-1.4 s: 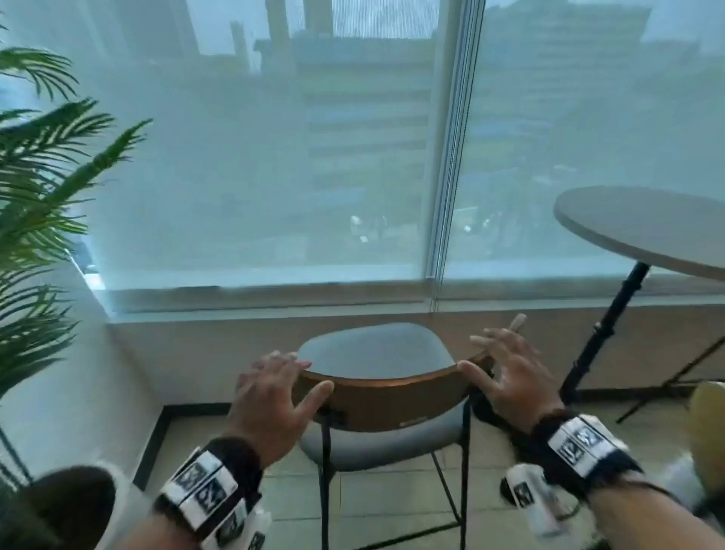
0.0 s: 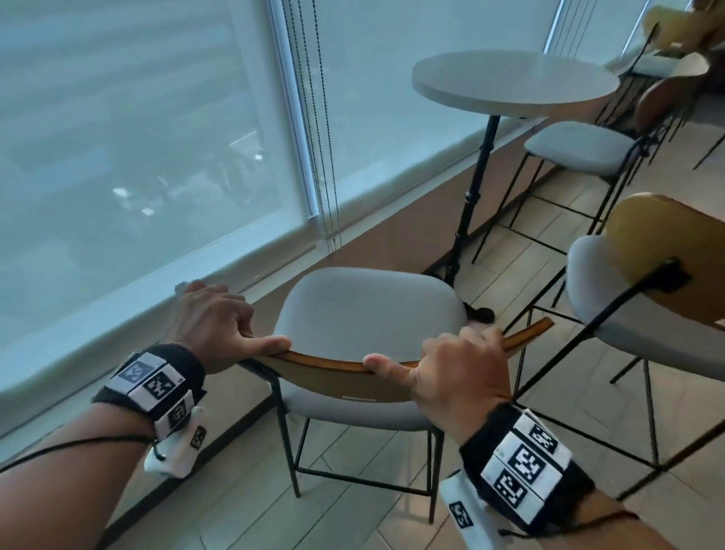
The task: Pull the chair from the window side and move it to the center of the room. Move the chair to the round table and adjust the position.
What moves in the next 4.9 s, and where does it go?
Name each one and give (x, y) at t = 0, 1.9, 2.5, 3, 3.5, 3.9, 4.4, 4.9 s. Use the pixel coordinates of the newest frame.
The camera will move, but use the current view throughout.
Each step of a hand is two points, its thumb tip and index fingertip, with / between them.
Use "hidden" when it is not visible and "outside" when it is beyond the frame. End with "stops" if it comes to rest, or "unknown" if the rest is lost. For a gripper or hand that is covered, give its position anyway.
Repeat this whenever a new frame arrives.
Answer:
bar chair with gray seat and wooden back: (368, 340) (370, 307) (347, 298) stops
bar chair with gray seat and wooden back: (651, 301) (651, 301) (651, 301) (651, 301) outside outside outside outside
left hand: (291, 332)/(241, 338) (224, 211)/(226, 215) unknown
right hand: (372, 355)/(442, 385) (236, 252)/(287, 272) unknown

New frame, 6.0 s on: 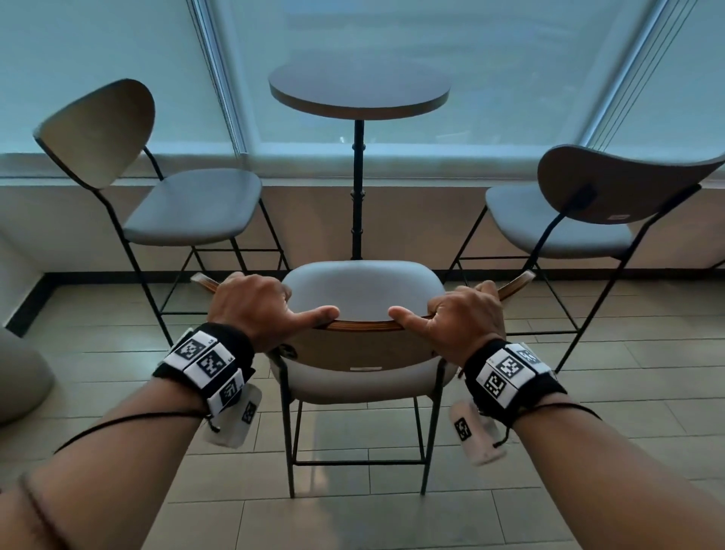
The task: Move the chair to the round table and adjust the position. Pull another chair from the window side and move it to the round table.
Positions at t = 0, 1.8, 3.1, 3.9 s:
bar chair with gray seat and wooden back: (561, 221) (561, 221) (576, 225) (541, 205)

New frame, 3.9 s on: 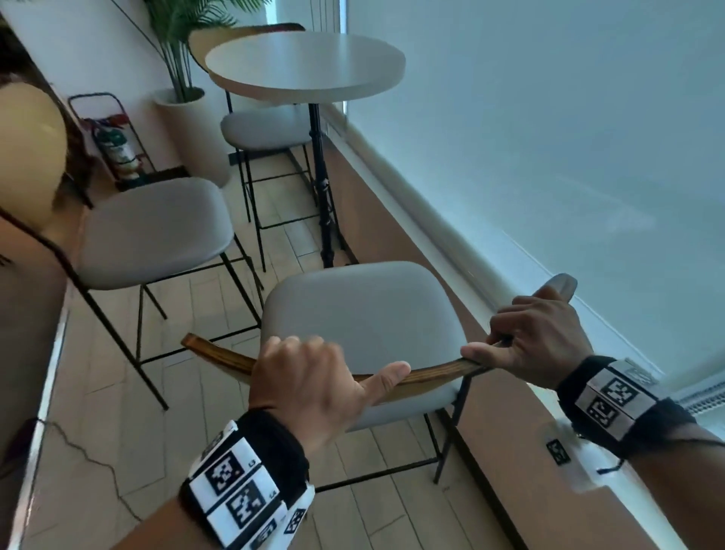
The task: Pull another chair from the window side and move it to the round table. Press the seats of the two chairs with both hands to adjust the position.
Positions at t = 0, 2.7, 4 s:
bar chair with gray seat and wooden back: (362, 335) (341, 307) (311, 292)

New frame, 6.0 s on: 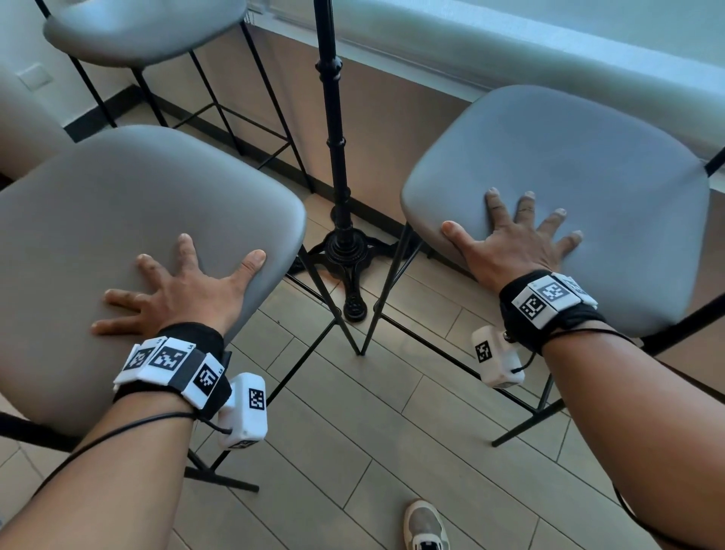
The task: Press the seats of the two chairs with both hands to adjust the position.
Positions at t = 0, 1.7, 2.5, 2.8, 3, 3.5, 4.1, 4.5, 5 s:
bar chair with gray seat and wooden back: (144, 32) (144, 32) (144, 32) (144, 32) (142, 24) (161, 33) (171, 37) (176, 41) (181, 44)
bar chair with gray seat and wooden back: (557, 206) (425, 126) stops

